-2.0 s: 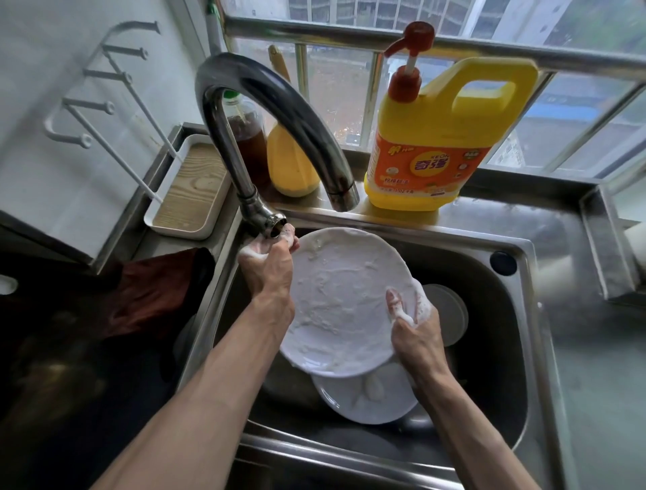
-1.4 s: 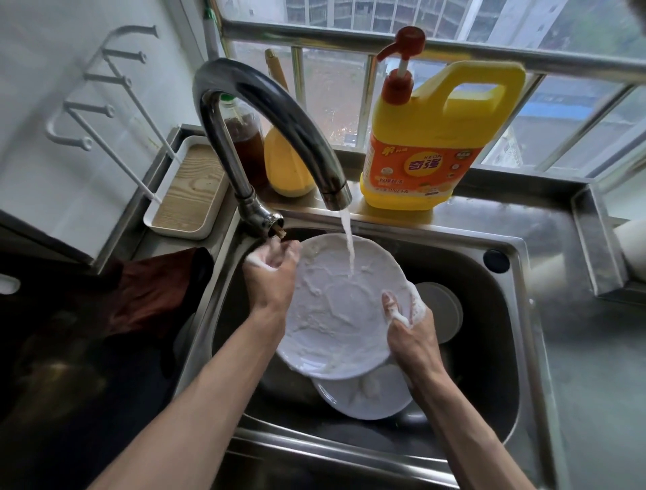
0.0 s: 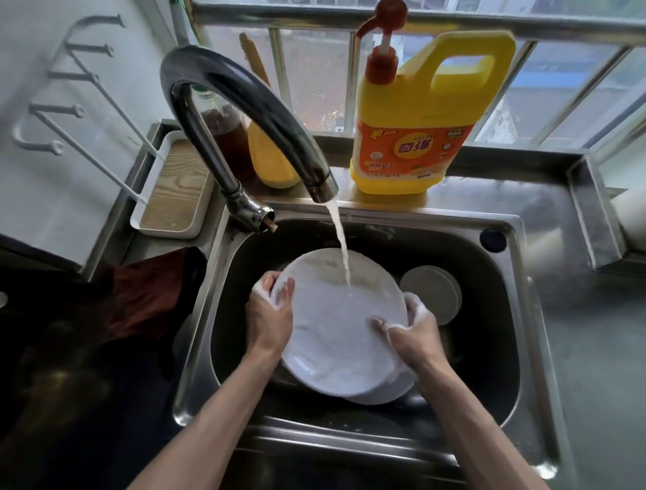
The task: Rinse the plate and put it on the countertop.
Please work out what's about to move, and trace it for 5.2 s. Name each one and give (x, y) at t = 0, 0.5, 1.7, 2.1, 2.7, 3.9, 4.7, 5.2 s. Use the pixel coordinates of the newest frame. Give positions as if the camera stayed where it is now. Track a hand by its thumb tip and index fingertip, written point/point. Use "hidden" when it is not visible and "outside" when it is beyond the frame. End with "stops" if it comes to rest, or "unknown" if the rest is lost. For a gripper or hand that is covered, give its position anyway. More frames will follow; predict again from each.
large white plate: (339, 321) (328, 317) (330, 307) (352, 313) (351, 309) (349, 318) (341, 310) (346, 313)
left hand: (292, 276)/(291, 284) (293, 296)/(289, 289) (294, 274)/(290, 283) (325, 302)/(291, 285) (300, 286)/(306, 283) (294, 289)/(302, 288) (289, 282)/(295, 282) (318, 302)/(302, 292)
right hand: (369, 314)/(385, 300) (368, 300)/(371, 274) (352, 291)/(372, 281) (405, 271)/(399, 303) (329, 305)/(330, 273) (328, 288)/(332, 248) (325, 311)/(346, 258) (326, 294)/(341, 246)

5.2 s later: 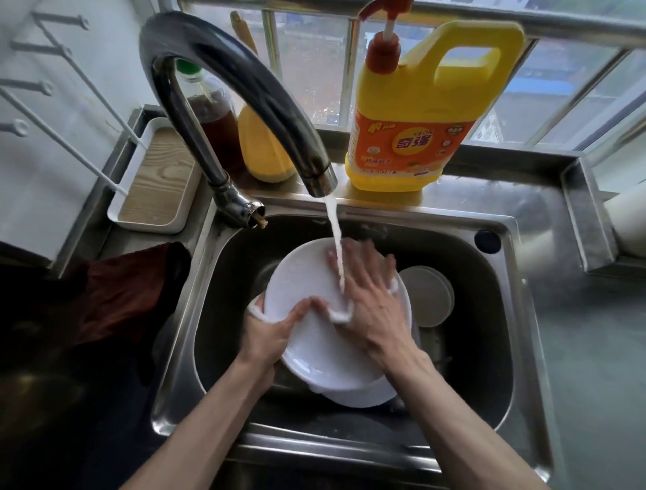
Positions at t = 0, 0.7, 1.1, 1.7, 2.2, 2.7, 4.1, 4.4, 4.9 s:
large white plate: (338, 314) (324, 312) (339, 313) (329, 303) (340, 296) (332, 298) (297, 307) (305, 302) (340, 310)
left hand: (309, 302)/(292, 291) (364, 311)/(353, 265) (341, 294)/(329, 251) (374, 309)/(381, 268) (324, 287)/(270, 250) (293, 301)/(280, 289) (275, 303)/(264, 301) (278, 298)/(270, 299) (272, 268)/(299, 291)
right hand: (318, 294)/(334, 244) (372, 279)/(372, 281) (400, 284)/(391, 288) (381, 310)/(379, 304) (385, 301)/(386, 288) (374, 293)/(379, 294) (330, 297)/(348, 280) (338, 279)/(328, 277) (290, 304)/(296, 260)

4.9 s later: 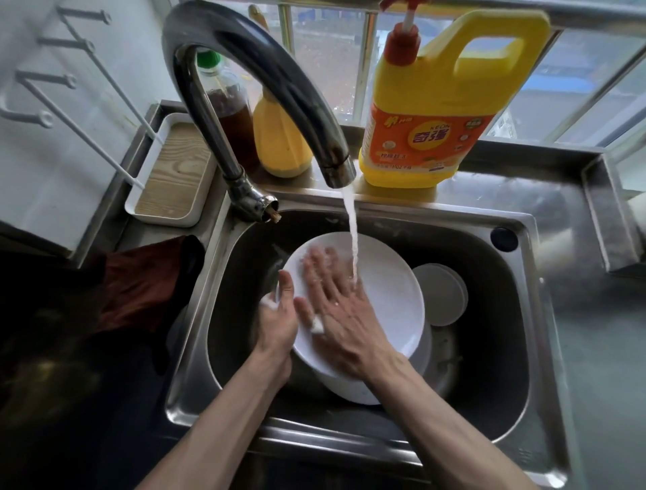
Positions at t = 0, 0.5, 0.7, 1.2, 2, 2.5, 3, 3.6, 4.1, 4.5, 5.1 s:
large white plate: (352, 306) (353, 318) (354, 311) (351, 319) (335, 318) (361, 319) (355, 313) (357, 307) (357, 298) (353, 302) (361, 321)
left hand: (285, 262)/(311, 287) (290, 278)/(308, 299) (287, 267)/(314, 289) (302, 277)/(307, 297) (288, 282)/(292, 298) (331, 277)/(308, 242) (382, 282)/(390, 242) (386, 335)/(405, 292) (379, 327)/(368, 274) (300, 257)/(300, 261) (330, 283)/(314, 286)
right hand: (302, 299)/(308, 256) (329, 291)/(349, 248) (302, 294)/(312, 252) (352, 261)/(382, 246) (326, 277)/(343, 237) (394, 273)/(393, 277) (407, 276)/(404, 280) (409, 277)/(406, 282) (416, 285)/(408, 289) (387, 313)/(392, 303) (422, 291)/(413, 295)

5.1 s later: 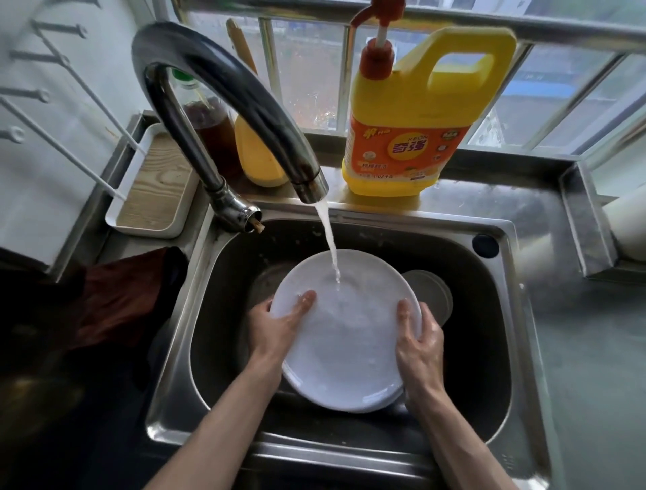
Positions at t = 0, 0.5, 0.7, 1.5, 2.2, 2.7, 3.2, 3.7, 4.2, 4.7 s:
large white plate: (346, 329) (342, 337) (348, 322) (343, 327) (318, 324) (321, 327) (331, 328) (341, 318) (321, 306) (318, 333)
left hand: (315, 292)/(299, 295) (313, 268)/(311, 284) (311, 309)/(298, 298) (298, 276)/(296, 281) (376, 287)/(359, 242) (322, 249)/(289, 251) (345, 274)/(329, 237) (301, 309)/(294, 303) (251, 289)/(261, 298) (280, 276)/(278, 285)
right hand: (406, 299)/(398, 303) (395, 285)/(388, 301) (415, 297)/(399, 308) (402, 287)/(389, 305) (383, 290)/(367, 303) (389, 296)/(372, 306) (400, 298)/(383, 311) (408, 294)/(394, 301) (374, 310)/(369, 310) (368, 281)/(367, 296)

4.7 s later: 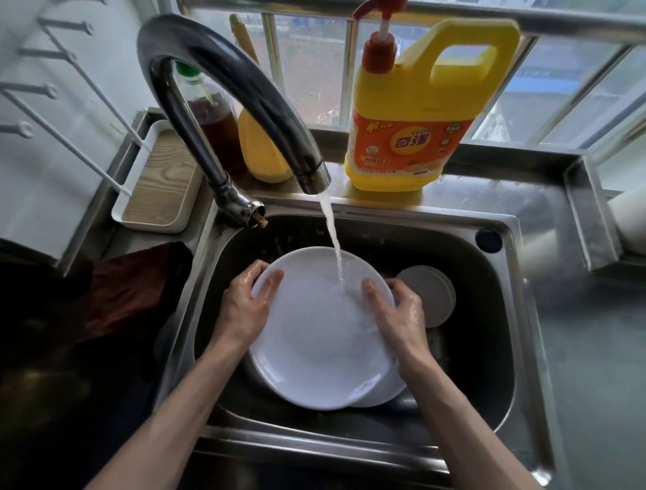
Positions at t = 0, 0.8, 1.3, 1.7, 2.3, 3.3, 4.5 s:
large white plate: (321, 327) (325, 316) (319, 316) (330, 317) (329, 312) (335, 327) (326, 325)
left hand: (283, 270)/(281, 280) (286, 279)/(281, 272) (278, 284)/(270, 278) (286, 306)/(275, 294) (291, 303)/(272, 286) (268, 284)/(293, 284) (305, 351)/(322, 314)
right hand: (370, 276)/(370, 290) (381, 270)/(377, 302) (358, 296)/(376, 284) (395, 281)/(386, 306) (395, 275)/(384, 304) (279, 327)/(274, 284) (370, 285)/(359, 289)

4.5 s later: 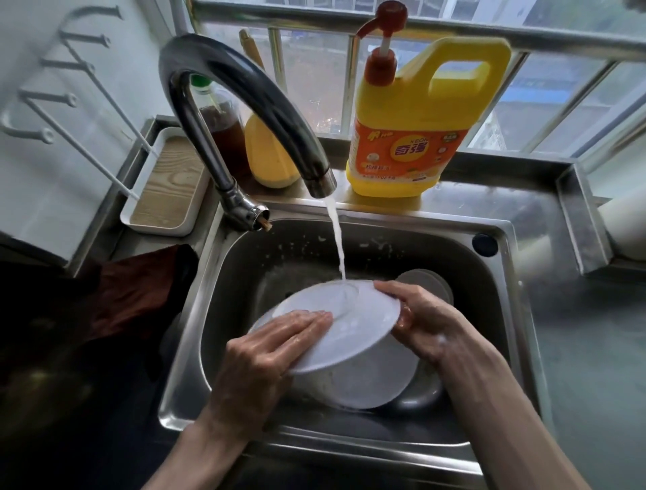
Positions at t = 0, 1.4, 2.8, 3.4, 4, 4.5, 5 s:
large white plate: (328, 325) (329, 332) (331, 358) (325, 319) (317, 328) (318, 329) (328, 340)
left hand: (308, 351)/(325, 314) (305, 324)/(292, 289) (318, 324)/(293, 300) (299, 306)/(277, 285) (288, 302)/(289, 273) (290, 316)/(274, 298) (299, 312)/(278, 290)
right hand: (371, 287)/(359, 291) (386, 278)/(377, 274) (385, 289)/(391, 335) (378, 275)/(369, 298) (352, 259)/(365, 290) (373, 283)/(357, 294) (369, 290)/(362, 299)

